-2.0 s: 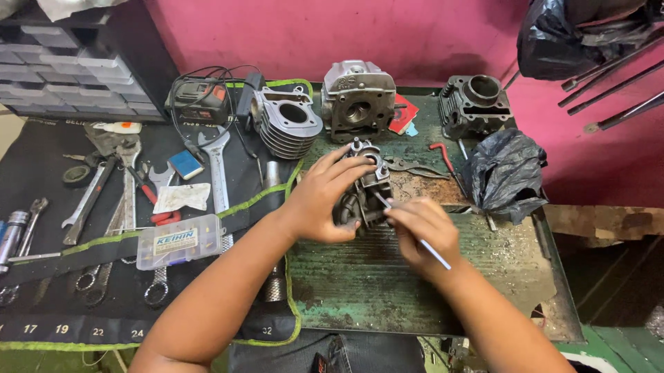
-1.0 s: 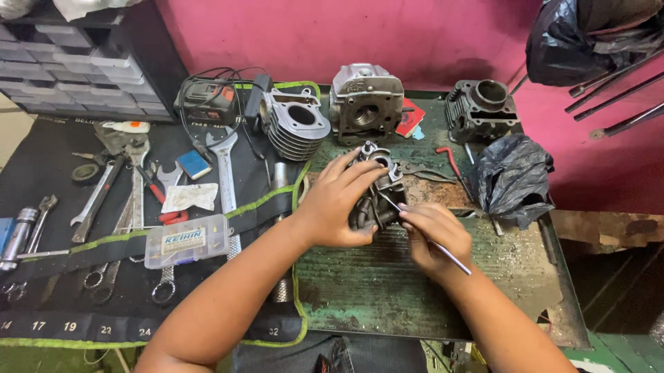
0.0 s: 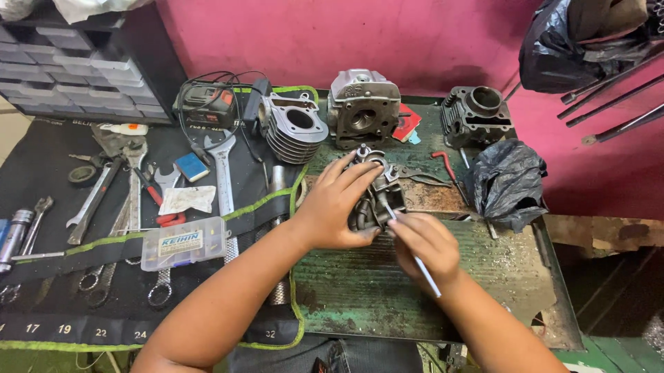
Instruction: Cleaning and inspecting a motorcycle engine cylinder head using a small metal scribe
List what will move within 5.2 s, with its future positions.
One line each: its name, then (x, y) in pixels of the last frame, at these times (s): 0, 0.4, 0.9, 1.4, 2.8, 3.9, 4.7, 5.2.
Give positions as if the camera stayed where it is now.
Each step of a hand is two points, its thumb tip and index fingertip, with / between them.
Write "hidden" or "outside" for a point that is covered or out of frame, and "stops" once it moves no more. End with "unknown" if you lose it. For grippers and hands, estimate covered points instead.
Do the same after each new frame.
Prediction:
grey cylinder head with ribbed valve cover: (373, 192) (376, 193) (379, 194) (377, 193) (378, 193) (380, 194) (381, 196) (384, 201)
thin brush with pale purple handle: (411, 248) (415, 249) (412, 246) (410, 244) (438, 244) (442, 239) (433, 242) (456, 251)
left hand: (378, 235)/(382, 170) (378, 237)/(385, 170) (382, 244)/(385, 166) (377, 237)/(377, 158) (378, 235)/(381, 160) (383, 237)/(382, 162) (385, 247)/(391, 171) (384, 253)/(400, 181)
right hand: (395, 232)/(390, 226) (395, 236)/(390, 230) (396, 236)/(392, 227) (395, 239)/(390, 232) (417, 229)/(413, 223) (420, 225)/(415, 222) (413, 228)/(404, 222) (438, 239)/(425, 239)

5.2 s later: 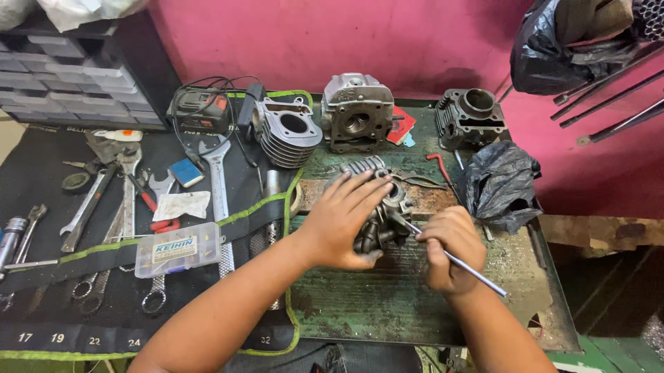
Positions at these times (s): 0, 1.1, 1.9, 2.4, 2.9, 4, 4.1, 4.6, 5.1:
thin brush with pale purple handle: (448, 254) (462, 255) (456, 254) (448, 258) (461, 258) (447, 245) (455, 248) (437, 220) (431, 224)
left hand: (377, 256)/(391, 185) (370, 251)/(385, 179) (370, 253)/(388, 185) (367, 258)/(396, 196) (366, 255)/(395, 195) (372, 236)/(379, 178) (377, 241)/(381, 180) (383, 245)/(375, 177) (386, 241)/(370, 159)
right hand: (430, 243)/(417, 242) (447, 243)/(428, 238) (439, 245)/(423, 237) (425, 244)/(411, 243) (444, 245)/(424, 249) (426, 226)/(418, 223) (435, 228)/(423, 229) (424, 205)/(424, 197) (405, 202)/(418, 199)

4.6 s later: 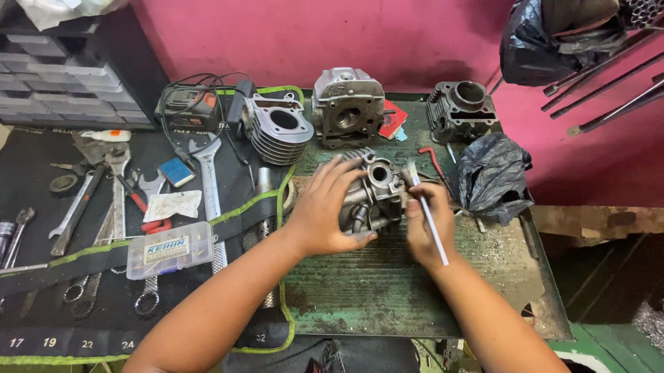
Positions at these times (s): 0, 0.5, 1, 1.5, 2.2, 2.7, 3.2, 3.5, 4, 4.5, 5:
grey cylinder head with ribbed valve cover: (369, 194) (369, 191) (367, 191) (363, 193) (360, 191) (364, 189) (364, 188) (365, 187) (360, 188) (349, 189) (350, 189)
thin brush with pale purple handle: (428, 214) (422, 218) (422, 218) (426, 220) (427, 218) (428, 213) (433, 209) (434, 208) (423, 208) (421, 235) (402, 242)
left hand: (375, 241)/(365, 172) (377, 237)/(359, 155) (368, 208)/(339, 156) (366, 205)/(339, 157) (368, 203)/(343, 151) (374, 246)/(366, 159) (372, 234)/(366, 160) (361, 219)/(353, 157) (362, 213)/(354, 160) (359, 214)/(353, 161) (361, 216)/(353, 167)
right hand: (415, 200)/(415, 192) (397, 197)/(410, 194) (404, 197)/(416, 198) (405, 198)/(417, 200) (403, 195)/(414, 194) (406, 192)/(414, 196) (410, 190)/(420, 190) (410, 190)/(421, 192) (403, 197)/(409, 195) (395, 235)/(377, 227) (378, 237)/(379, 237)

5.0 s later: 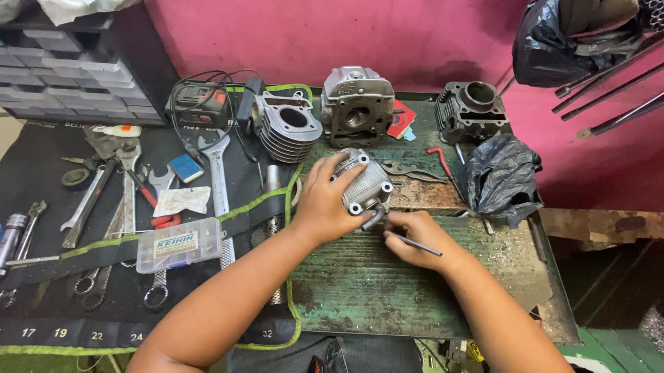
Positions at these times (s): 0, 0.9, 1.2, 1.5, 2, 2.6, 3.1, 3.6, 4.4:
thin brush with pale purple handle: (411, 241) (411, 238) (411, 237) (416, 233) (408, 236) (403, 239) (408, 244) (403, 246) (398, 252)

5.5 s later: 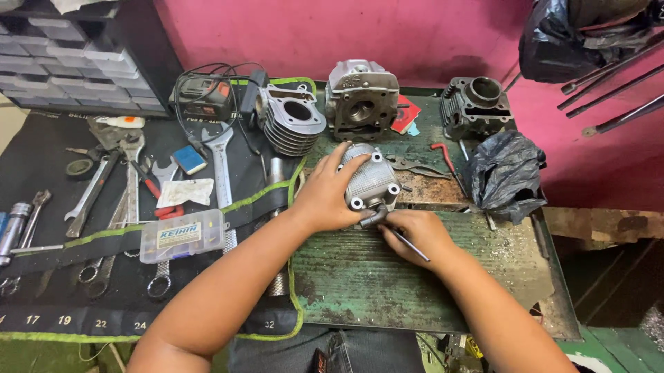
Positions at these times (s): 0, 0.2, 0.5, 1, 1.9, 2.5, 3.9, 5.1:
thin brush with pale purple handle: (405, 241) (405, 243) (408, 243) (406, 242) (440, 221) (450, 222) (443, 228) (434, 231)
left hand: (369, 216)/(369, 155) (369, 216)/(368, 156) (370, 216)/(368, 155) (374, 248)/(381, 160) (369, 234)/(381, 170) (363, 238)/(381, 178) (375, 235)/(389, 179) (375, 242)/(377, 164)
right hand: (384, 231)/(388, 232) (383, 234)/(383, 232) (383, 235)/(385, 232) (386, 232)/(390, 235) (408, 214)/(400, 214) (419, 214)/(412, 217) (407, 222)/(401, 223) (401, 221)/(397, 213)

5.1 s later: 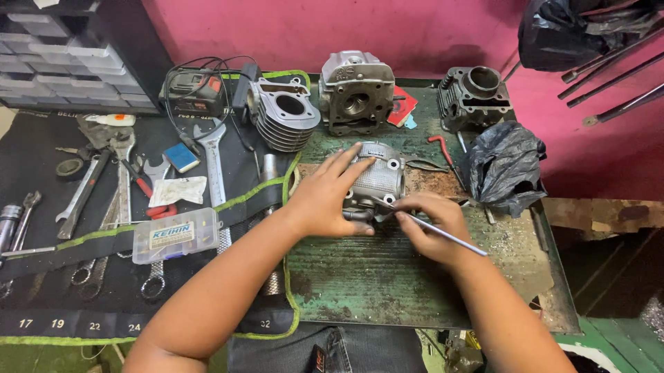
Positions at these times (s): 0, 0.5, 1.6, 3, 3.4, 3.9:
thin brush with pale purple handle: (432, 227) (415, 232) (404, 226) (404, 229) (408, 219) (404, 229)
left hand: (371, 238)/(373, 159) (367, 235)/(368, 156) (368, 227)/(364, 153) stops
right hand: (397, 216)/(393, 208) (378, 213)/(374, 206) (375, 213)/(370, 211) (374, 212)/(370, 209) (380, 201)/(373, 196) (374, 209)/(369, 206)

